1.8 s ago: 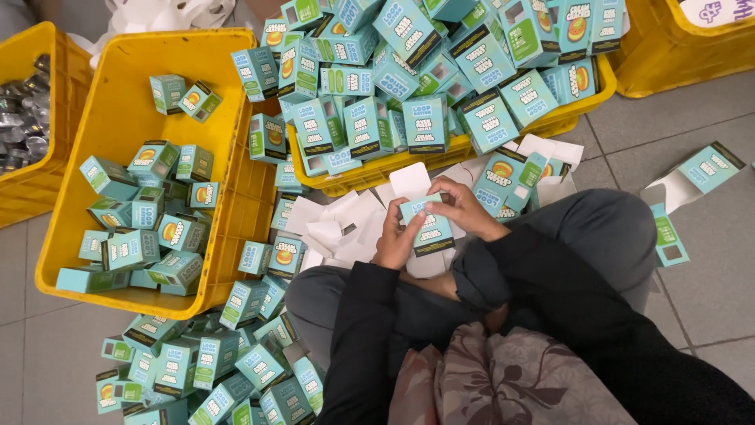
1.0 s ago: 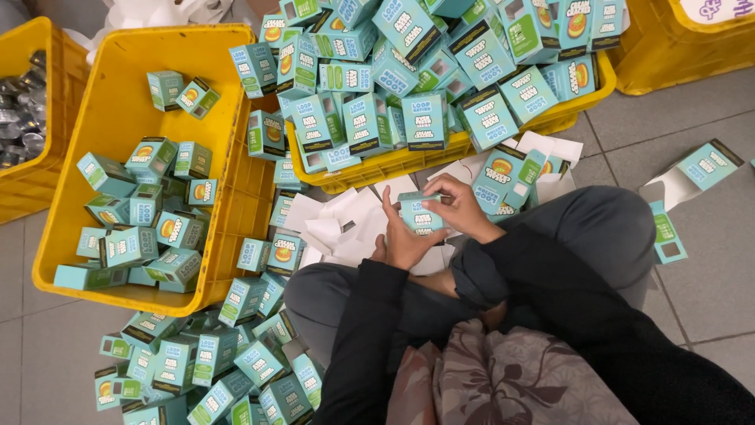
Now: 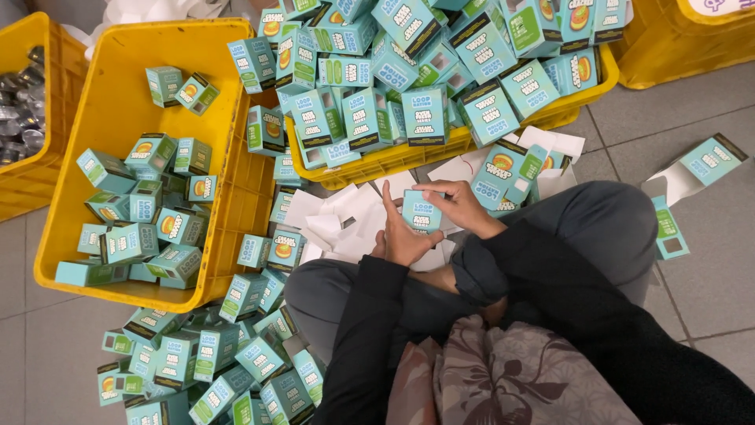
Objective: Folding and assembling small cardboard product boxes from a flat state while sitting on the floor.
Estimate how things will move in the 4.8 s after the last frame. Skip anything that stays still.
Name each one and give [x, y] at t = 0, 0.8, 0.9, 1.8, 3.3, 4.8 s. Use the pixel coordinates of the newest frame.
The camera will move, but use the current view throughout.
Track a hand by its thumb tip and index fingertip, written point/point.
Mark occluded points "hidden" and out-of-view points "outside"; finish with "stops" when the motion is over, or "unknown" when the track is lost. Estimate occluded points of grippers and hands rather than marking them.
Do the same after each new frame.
left hand: [435, 234]/[384, 184] [438, 229]/[388, 183] [436, 228]/[389, 182] [438, 233]/[396, 182] [441, 232]/[397, 179] [438, 222]/[403, 193]
right hand: [426, 194]/[417, 188] [423, 200]/[413, 191] [426, 198]/[417, 191] [429, 195]/[423, 185] [416, 212]/[407, 187] [418, 204]/[414, 195]

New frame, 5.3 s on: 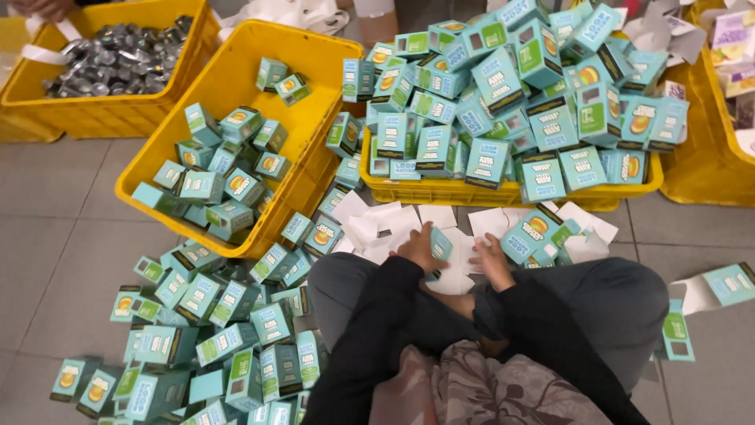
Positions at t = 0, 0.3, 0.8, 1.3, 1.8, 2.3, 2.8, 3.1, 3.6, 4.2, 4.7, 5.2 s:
teal cardboard product box: [439, 246] [349, 175] [266, 131] [306, 135] stops
flat teal box blank: [534, 237] [534, 237] [534, 237] [534, 237] [536, 224] [488, 230] [472, 247] [462, 257] [474, 256] hidden hidden [465, 255]
teal cardboard product box: hidden hidden hidden hidden hidden hidden hidden [540, 268] [543, 268] [462, 259] [472, 250] [386, 198]
left hand: [447, 263]/[430, 223] [356, 173]/[329, 149] [272, 151]/[251, 149] [311, 186]/[282, 185] [350, 199]/[314, 177] [479, 271]/[460, 207] [471, 259]/[458, 251] [461, 261]/[436, 239] [454, 248]/[440, 229] [480, 272]/[454, 250] [475, 280]/[462, 250] [403, 210]/[374, 195]
right hand: [479, 237]/[488, 233] [454, 272]/[453, 261] [459, 263]/[456, 250] [517, 260]/[534, 224] [508, 248]/[514, 242] [508, 229]/[499, 222] [499, 233]/[500, 217] [482, 274]/[481, 271] [520, 270]/[533, 238] [495, 269]/[484, 240] [472, 266]/[477, 232] [503, 248]/[515, 244]

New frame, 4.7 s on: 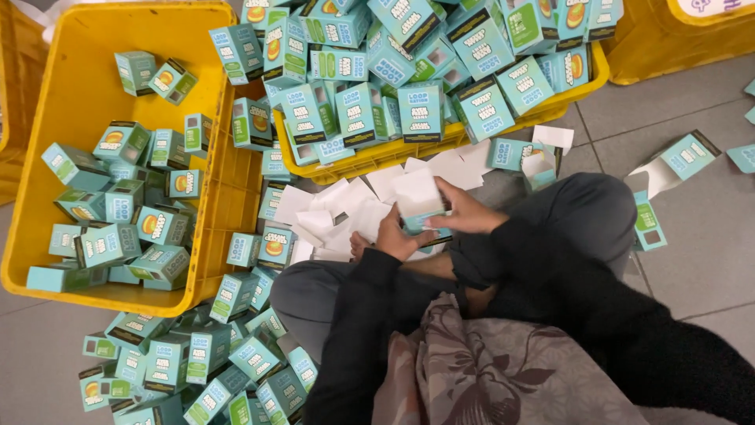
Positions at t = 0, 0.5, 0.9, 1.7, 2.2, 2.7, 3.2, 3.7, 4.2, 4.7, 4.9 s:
teal cardboard product box: [421, 210] [307, 193] [309, 191] [311, 189] [310, 186] stops
white cardboard piece: hidden hidden hidden [440, 180] [455, 171] [450, 182] [450, 182] [450, 182] [450, 182] hidden hidden
left hand: [435, 234]/[412, 206] [335, 192]/[296, 188] [338, 194]/[299, 191] [339, 192]/[303, 188] [340, 190]/[303, 185] [342, 191]/[306, 185] [345, 187]/[308, 184] [344, 189]/[306, 185] stops
right hand: [427, 221]/[421, 183] [453, 180]/[463, 170] [432, 189]/[460, 167] [445, 196]/[454, 169] [463, 156]/[468, 151] [460, 172]/[461, 169] [397, 209]/[385, 204] [366, 204]/[366, 203] [458, 171]/[458, 167] [441, 180]/[445, 182] [451, 207]/[448, 177]

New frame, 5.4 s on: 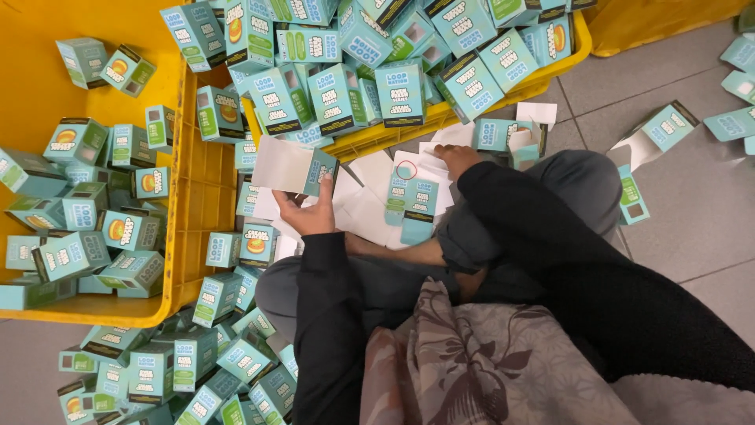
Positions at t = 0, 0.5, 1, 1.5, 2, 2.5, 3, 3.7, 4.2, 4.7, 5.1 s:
teal cardboard product box: [298, 169] [302, 170] [350, 170] [390, 185] [388, 182] [396, 180] [392, 180] [390, 181] [401, 198] [436, 243] [454, 258]
white folded cardboard insert: [432, 159] [432, 160] [452, 164] [429, 173] [417, 168] hidden hidden hidden hidden hidden hidden
left hand: [331, 175]/[289, 170] [334, 177]/[290, 170] [374, 187]/[340, 174] [403, 196]/[380, 170] [403, 195]/[377, 170] [399, 196]/[382, 170] [398, 192]/[379, 172] [397, 192]/[374, 174] [418, 219]/[382, 187] [453, 272]/[392, 217] [464, 283]/[438, 243]
right hand: [453, 172]/[439, 151] [452, 189]/[438, 144] [483, 175]/[476, 162] [462, 181]/[433, 159] [443, 171]/[418, 165] [415, 189]/[393, 185] [409, 181]/[397, 187] [394, 188]/[387, 179] [442, 198]/[440, 186] [461, 251]/[446, 203] [470, 255]/[470, 250]

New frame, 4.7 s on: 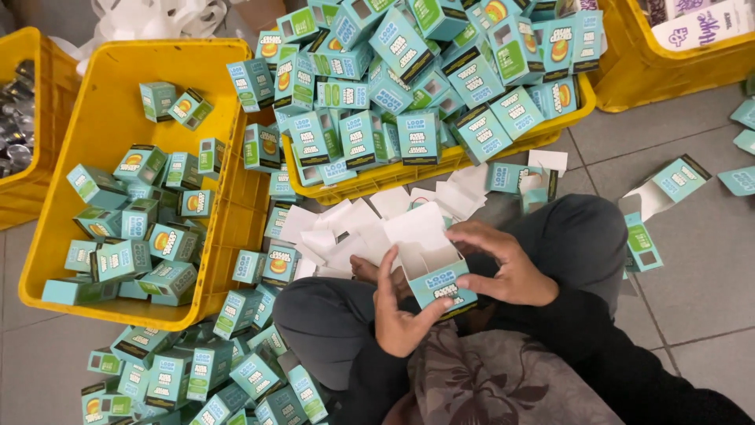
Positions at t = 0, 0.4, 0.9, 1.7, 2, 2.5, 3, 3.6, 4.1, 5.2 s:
teal cardboard product box: [435, 274] [455, 291] [461, 307] [427, 272] [433, 271] [433, 266] [424, 263] [426, 269] [432, 270] [105, 222]
left hand: [449, 304]/[397, 247] [459, 314]/[436, 274] [463, 322]/[435, 293] [450, 296]/[379, 241] [449, 293]/[383, 237] [451, 291]/[378, 237] [451, 280]/[368, 234] [455, 275]/[374, 232] [464, 284]/[410, 231] [166, 232]/[111, 247]
right hand: [458, 284]/[446, 238] [465, 288]/[466, 283] [461, 293]/[456, 266] [440, 278]/[441, 259] [458, 247]/[423, 234] [440, 254]/[430, 229] [439, 244]/[419, 233] [424, 260]/[417, 237] [430, 257]/[422, 236] [465, 258]/[457, 233]

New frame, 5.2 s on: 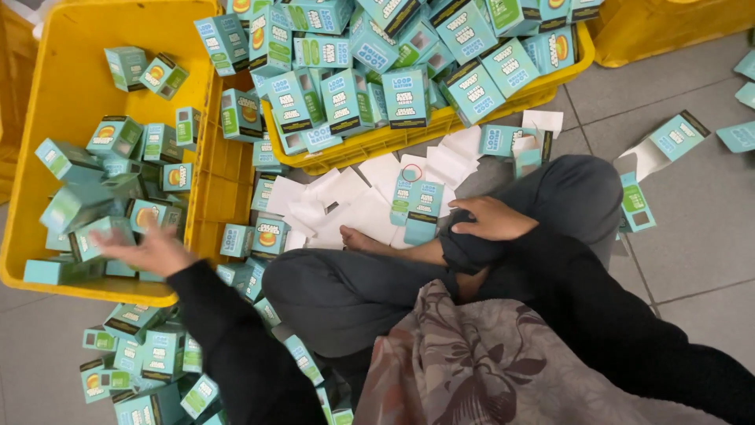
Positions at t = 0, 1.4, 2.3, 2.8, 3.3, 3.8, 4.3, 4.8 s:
teal cardboard product box: [73, 205] [53, 210] stops
teal cardboard product box: [504, 142] [411, 198] [286, 187] [288, 186] [291, 185] stops
white cardboard piece: hidden hidden [419, 169] [420, 172] [416, 170] [421, 188] [421, 188] [420, 196]
left hand: [145, 214]/[86, 231] [418, 236]/[396, 180] [289, 179]/[298, 192] [292, 177]/[300, 188] stops
right hand: [459, 229]/[451, 204] [429, 206]/[409, 161] [423, 185]/[433, 155] [433, 159]/[434, 154] [419, 181]/[418, 184] [458, 141]/[455, 139] [426, 181]/[418, 168] [432, 195]/[432, 199]

